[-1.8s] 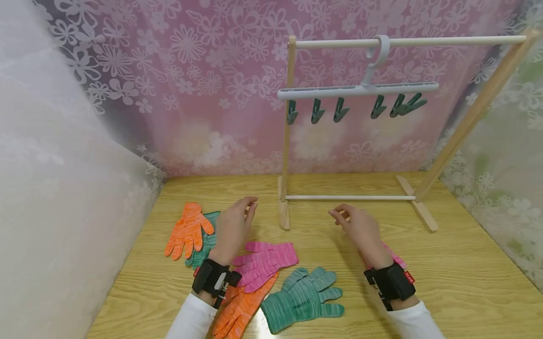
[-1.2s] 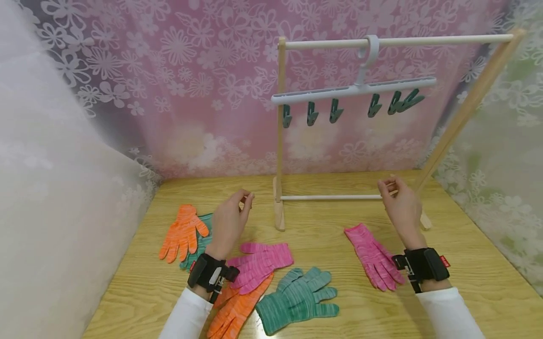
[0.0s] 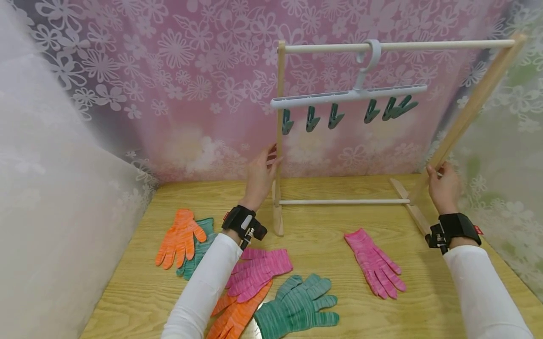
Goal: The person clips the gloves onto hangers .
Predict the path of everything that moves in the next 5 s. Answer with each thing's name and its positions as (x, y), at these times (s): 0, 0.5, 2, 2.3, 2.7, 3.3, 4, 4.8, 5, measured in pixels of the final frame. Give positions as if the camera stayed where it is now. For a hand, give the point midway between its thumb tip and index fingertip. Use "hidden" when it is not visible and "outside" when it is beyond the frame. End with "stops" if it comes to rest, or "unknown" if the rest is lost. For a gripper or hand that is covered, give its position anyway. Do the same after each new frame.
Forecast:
wooden rack with white rails: (370, 126) (370, 127) (351, 127) (342, 127) (329, 127) (318, 130) (306, 131) stops
white hanger with green clips: (355, 95) (357, 96) (334, 96) (325, 96) (306, 98) (296, 99) (284, 101) stops
left hand: (283, 151) (284, 149) (265, 151) (257, 151) (245, 152) (234, 154) (223, 158) stops
right hand: (435, 165) (433, 167) (414, 167) (408, 169) (398, 171) (387, 169) (378, 170) stops

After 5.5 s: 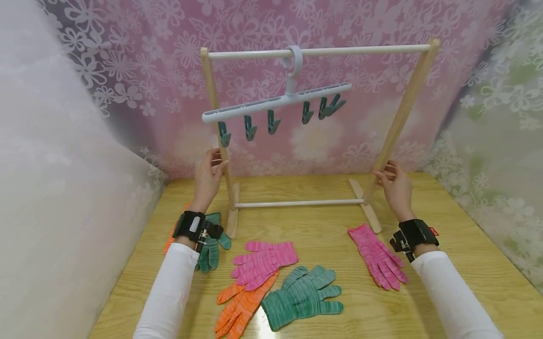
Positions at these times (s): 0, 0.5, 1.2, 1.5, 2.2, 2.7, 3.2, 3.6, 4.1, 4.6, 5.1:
orange knit glove: (174, 234) (174, 234) (174, 234) (174, 234) (174, 234) (174, 234) (189, 240) (192, 247) (194, 247) (193, 243) (196, 236)
green knit glove: (210, 245) (210, 245) (210, 245) (210, 245) (210, 245) (210, 245) (209, 270) (207, 276) stops
left hand: (229, 155) (214, 159) (208, 171) (207, 183) (222, 230) (226, 239) (229, 253) (207, 218) (193, 230) (193, 222) (202, 205)
right hand: (383, 165) (371, 148) (256, 144) (236, 142) (232, 133) (234, 136) (235, 137) (235, 139) (237, 139) stops

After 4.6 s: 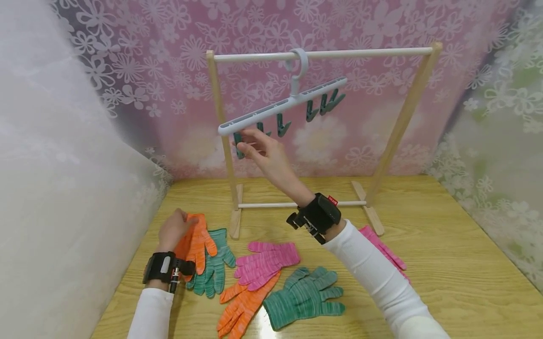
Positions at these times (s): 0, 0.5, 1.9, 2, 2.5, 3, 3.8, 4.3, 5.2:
white hanger with green clips: (292, 102) (293, 101) (296, 104) (296, 104) (298, 104) (299, 104) (301, 103) stops
orange knit glove: (197, 242) (200, 235) (253, 202) (253, 198) (253, 191) (255, 189) (258, 190) (260, 188) (263, 188)
left hand: (197, 221) (206, 205) (256, 177) (256, 176) (254, 168) (254, 163) (255, 160) (254, 161) (254, 173)
right hand: (243, 141) (244, 142) (257, 140) (257, 140) (257, 137) (257, 135) (260, 137) (262, 142) (277, 155)

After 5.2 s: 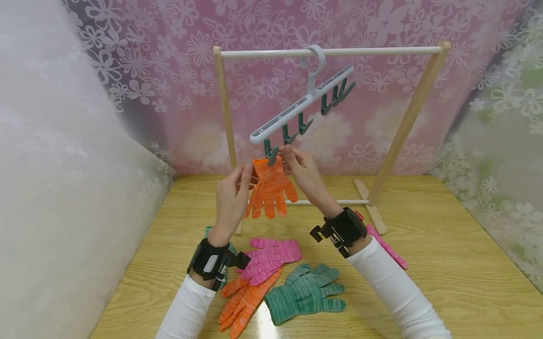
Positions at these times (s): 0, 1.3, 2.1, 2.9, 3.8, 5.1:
green knit glove: (219, 259) (219, 259) (219, 259) (219, 259) (214, 252) (215, 232)
left hand: (259, 169) (249, 179) (221, 192) (214, 216) (214, 234) (221, 209)
right hand: (282, 152) (290, 129) (295, 128) (297, 129) stops

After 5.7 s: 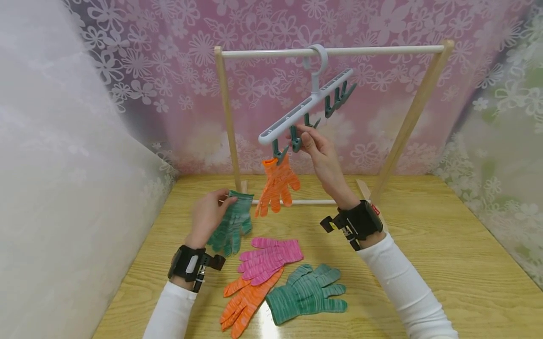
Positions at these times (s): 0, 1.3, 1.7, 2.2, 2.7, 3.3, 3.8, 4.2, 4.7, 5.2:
green knit glove: (233, 221) (277, 179) (287, 172) (290, 169) (291, 169) (290, 166) (288, 164) (289, 164) (293, 165) (285, 159)
left hand: (239, 198) (269, 160) (270, 155) (273, 155) (279, 153) (276, 148) (276, 145) (276, 144) (275, 158) (277, 173)
right hand: (301, 131) (292, 129) (290, 130) (289, 130) (290, 131) (290, 130) (290, 129) (291, 127) (295, 129) (299, 143)

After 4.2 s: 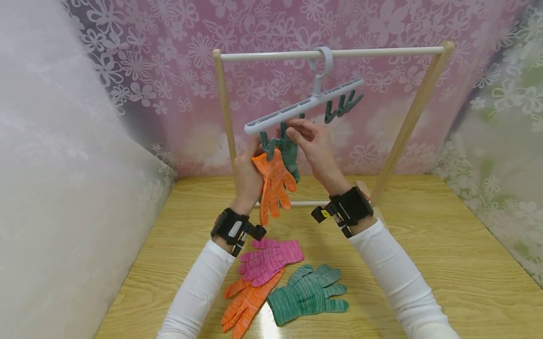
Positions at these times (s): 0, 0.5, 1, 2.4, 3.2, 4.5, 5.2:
pink knit glove: (271, 259) (271, 259) (271, 259) (271, 259) (271, 259) (274, 249) (275, 248)
left hand: (275, 144) (274, 159) (276, 174) (239, 182) (297, 223) (292, 229) (292, 233)
right hand: (290, 128) (294, 130) (298, 143) (313, 114) (308, 117) stops

